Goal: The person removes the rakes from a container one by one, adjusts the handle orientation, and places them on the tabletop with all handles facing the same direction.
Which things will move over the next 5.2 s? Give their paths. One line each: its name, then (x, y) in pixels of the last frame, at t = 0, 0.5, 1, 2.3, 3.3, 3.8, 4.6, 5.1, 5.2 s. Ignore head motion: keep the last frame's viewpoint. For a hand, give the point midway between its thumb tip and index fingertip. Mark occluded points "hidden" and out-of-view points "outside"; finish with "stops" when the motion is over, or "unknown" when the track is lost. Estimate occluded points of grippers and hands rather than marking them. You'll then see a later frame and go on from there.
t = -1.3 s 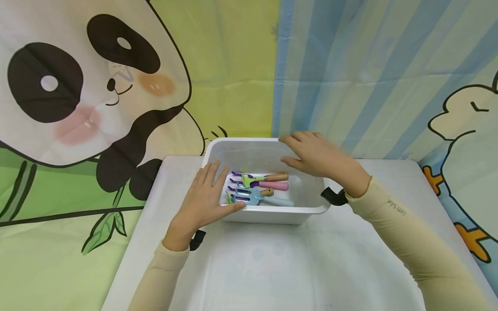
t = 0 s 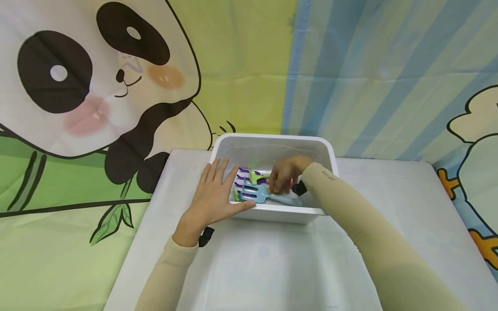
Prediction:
light blue rake: (268, 196) (266, 196) (267, 194) (281, 174) (338, 152) (361, 168) (355, 186) stops
right hand: (272, 193) (272, 199) (269, 198) (282, 176) (336, 155) (360, 173) (352, 190) stops

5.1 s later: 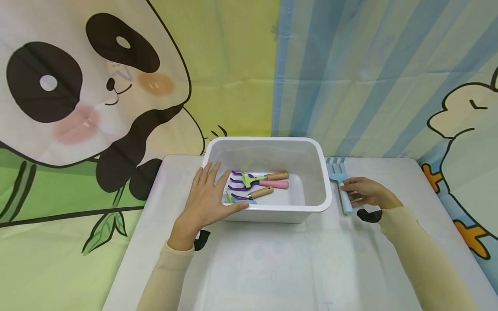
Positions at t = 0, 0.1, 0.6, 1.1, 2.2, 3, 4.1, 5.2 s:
right hand: (340, 189) (340, 188) (340, 189) (347, 177) (276, 149) (254, 172) (270, 187) (265, 186)

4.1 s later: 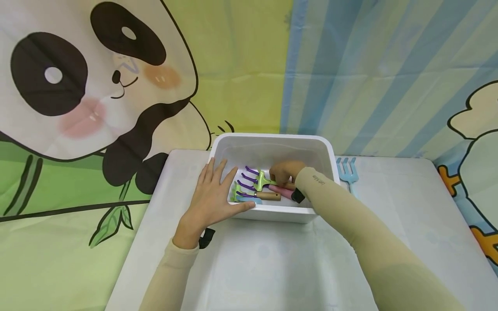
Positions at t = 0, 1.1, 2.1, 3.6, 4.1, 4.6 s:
green rake with wooden handle: (277, 183) (274, 183) (282, 163) (374, 171) (379, 178) (374, 180)
right hand: (277, 186) (272, 184) (277, 159) (368, 165) (374, 175) (370, 179)

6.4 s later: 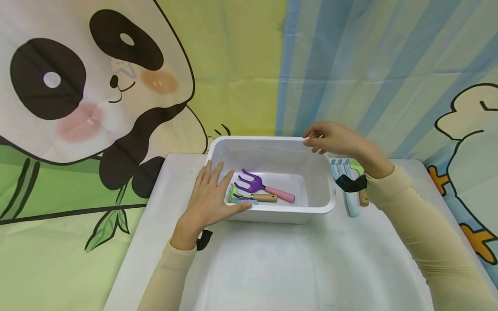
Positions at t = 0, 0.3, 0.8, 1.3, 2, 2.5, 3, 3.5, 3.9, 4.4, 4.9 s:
purple rake with pink handle: (265, 187) (265, 187) (265, 187) (265, 187) (266, 187) (267, 185) (268, 184) (266, 178) (268, 167) (283, 153) (323, 150)
right hand: (302, 141) (275, 152) (259, 165) (261, 178) (267, 191) (268, 188) (266, 189) (267, 183) (269, 172) (281, 154) (320, 149)

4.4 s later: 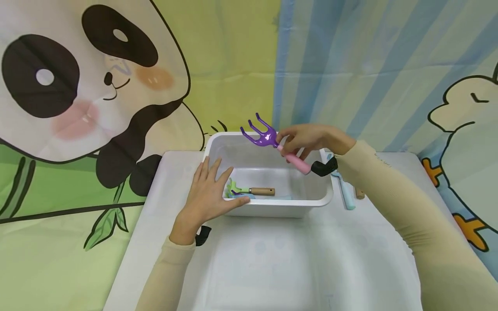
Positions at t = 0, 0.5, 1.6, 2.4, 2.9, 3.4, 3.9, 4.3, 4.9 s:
purple rake with pink handle: (279, 146) (318, 142) (382, 171) (388, 182) stops
right hand: (278, 150) (316, 143) (379, 174) (386, 186) (391, 185) (390, 166) (351, 138) (310, 133) (260, 150)

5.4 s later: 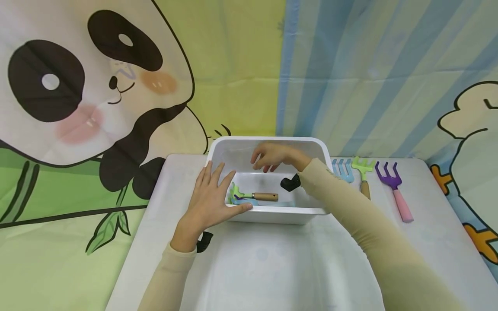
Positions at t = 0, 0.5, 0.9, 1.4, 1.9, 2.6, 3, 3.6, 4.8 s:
green rake with wooden handle: (254, 196) (254, 196) (254, 196) (257, 198) (260, 198) (258, 185) (260, 178) (274, 162) (365, 197)
right hand: (251, 166) (251, 179) (254, 191) (254, 199) (258, 201) (256, 188) (257, 181) (273, 164) (363, 201)

